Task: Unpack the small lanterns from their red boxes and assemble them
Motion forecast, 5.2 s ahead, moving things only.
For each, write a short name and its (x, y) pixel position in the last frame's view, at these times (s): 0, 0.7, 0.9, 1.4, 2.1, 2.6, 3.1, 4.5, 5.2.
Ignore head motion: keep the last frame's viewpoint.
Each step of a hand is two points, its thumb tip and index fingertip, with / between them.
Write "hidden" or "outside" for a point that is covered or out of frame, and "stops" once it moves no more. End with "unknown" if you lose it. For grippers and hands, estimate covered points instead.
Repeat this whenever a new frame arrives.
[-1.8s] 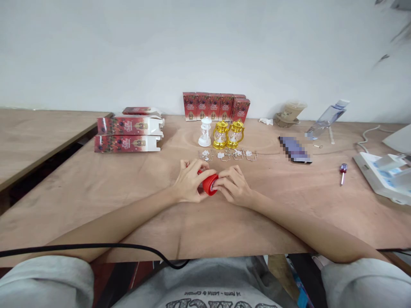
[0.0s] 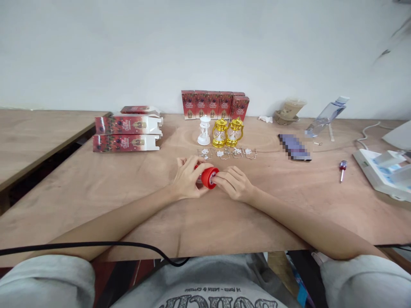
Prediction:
right hand: (218, 181)/(212, 181) (216, 182)/(215, 180) (216, 181)/(214, 180) (216, 181)/(214, 180) (217, 180)/(214, 180) (217, 183)/(216, 181) (218, 182)/(217, 181) (218, 181)/(215, 180) (252, 150)/(250, 151)

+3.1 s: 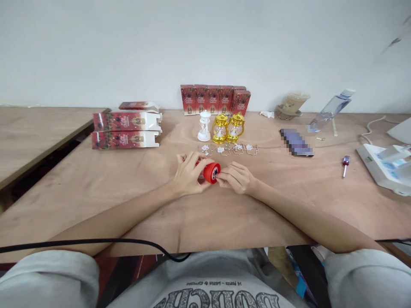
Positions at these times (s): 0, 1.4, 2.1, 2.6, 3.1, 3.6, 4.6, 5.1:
red lantern: (206, 172) (206, 170) (205, 168) (206, 168) (205, 169) (206, 168) (260, 126) (251, 127)
left hand: (211, 177)/(211, 163) (210, 176)/(210, 162) (209, 174)/(209, 160) (210, 173)/(210, 159) (210, 173)/(210, 160) (211, 174)/(208, 157) (215, 184)/(223, 184) (213, 182)/(218, 183)
right hand: (218, 178)/(217, 177) (218, 178)/(215, 176) (253, 146)/(250, 147) (222, 173)/(216, 174) (224, 172)/(220, 171) (253, 146)/(253, 147) (254, 121)/(262, 114) (268, 101)/(266, 102)

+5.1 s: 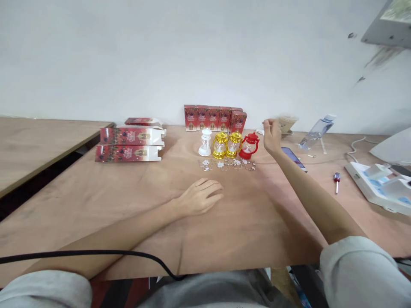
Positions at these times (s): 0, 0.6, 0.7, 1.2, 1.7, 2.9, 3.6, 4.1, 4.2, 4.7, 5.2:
red lantern box: (238, 122) (242, 122) (249, 108) (221, 170) (220, 170) (214, 172) (216, 163) (178, 126) (179, 126) (204, 159) (194, 162)
white lantern: hidden hidden hidden hidden hidden hidden hidden (248, 165) (249, 170) (248, 176) (256, 169)
left hand: (216, 197)/(220, 197) (212, 195)/(218, 195) (213, 193)/(220, 191) (205, 171)/(206, 166) (202, 167)/(203, 163) (192, 166)/(196, 162) (208, 178)/(192, 160) (193, 141)/(160, 104) (199, 147)/(173, 109) (211, 167)/(205, 143) (205, 168)/(201, 152)
right hand: (265, 122)/(263, 122) (237, 124)/(247, 108) (241, 111)/(257, 95) (237, 167)/(234, 160) (245, 163)/(239, 174) (230, 169)/(230, 172) (242, 159)/(240, 161) (264, 150)/(266, 150) (258, 155)/(260, 156) (250, 161)/(248, 159) (203, 173)/(219, 163)

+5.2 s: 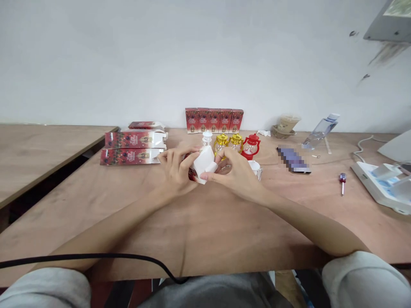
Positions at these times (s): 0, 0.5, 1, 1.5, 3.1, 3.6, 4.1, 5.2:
red lantern box: (193, 164) (187, 163) (195, 170) (202, 171) (149, 119) (154, 126) stops
white lantern: (255, 171) (255, 171) (255, 171) (255, 171) (249, 177) (240, 177) (221, 191) (219, 193)
left hand: (205, 170)/(200, 155) (197, 167)/(210, 154) (204, 175)/(213, 156) (211, 181)/(213, 152) (144, 124)/(146, 110) (172, 133)/(172, 120) (223, 204)/(214, 174) (218, 202)/(223, 204)
right hand: (202, 175)/(218, 166) (222, 168)/(213, 150) (216, 171)/(208, 153) (225, 165)/(215, 162) (245, 174)/(251, 167) (241, 163)/(244, 168) (219, 177)/(214, 183) (240, 170)/(239, 179)

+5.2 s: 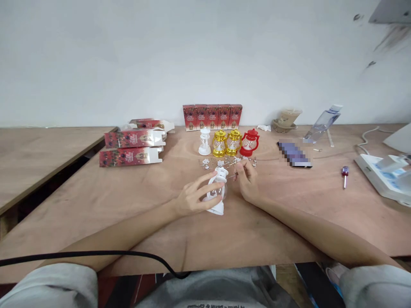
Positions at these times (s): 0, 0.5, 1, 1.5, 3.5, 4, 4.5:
red lantern: (249, 143) (249, 143) (249, 143) (249, 143) hidden (242, 135) (242, 135)
thin wire lantern handle: (231, 163) (231, 166) (229, 170) (231, 167) hidden (268, 155) (268, 155)
left hand: (216, 199)/(221, 201) (215, 201)/(214, 196) (214, 202)/(215, 207) (213, 200)/(219, 199) stops
right hand: (237, 166)/(237, 176) (229, 164)/(230, 168) (223, 182)/(226, 179) (227, 169)/(231, 173) unknown

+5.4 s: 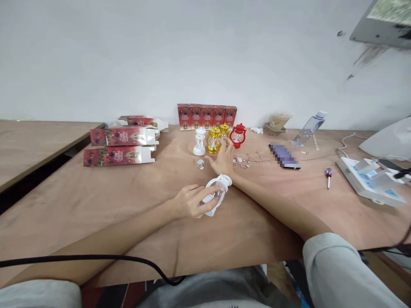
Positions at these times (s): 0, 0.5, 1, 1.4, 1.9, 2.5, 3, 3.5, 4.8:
left hand: (209, 201)/(215, 200) (210, 202)/(215, 201) (215, 208)/(216, 207) stops
right hand: (206, 155)/(216, 139) (199, 146)/(205, 136) (202, 170)/(210, 162) (197, 159)/(207, 151) (222, 169)/(228, 162) (216, 161)/(221, 155) (225, 161)/(224, 160) (222, 154)/(222, 156) (215, 159)/(218, 159)

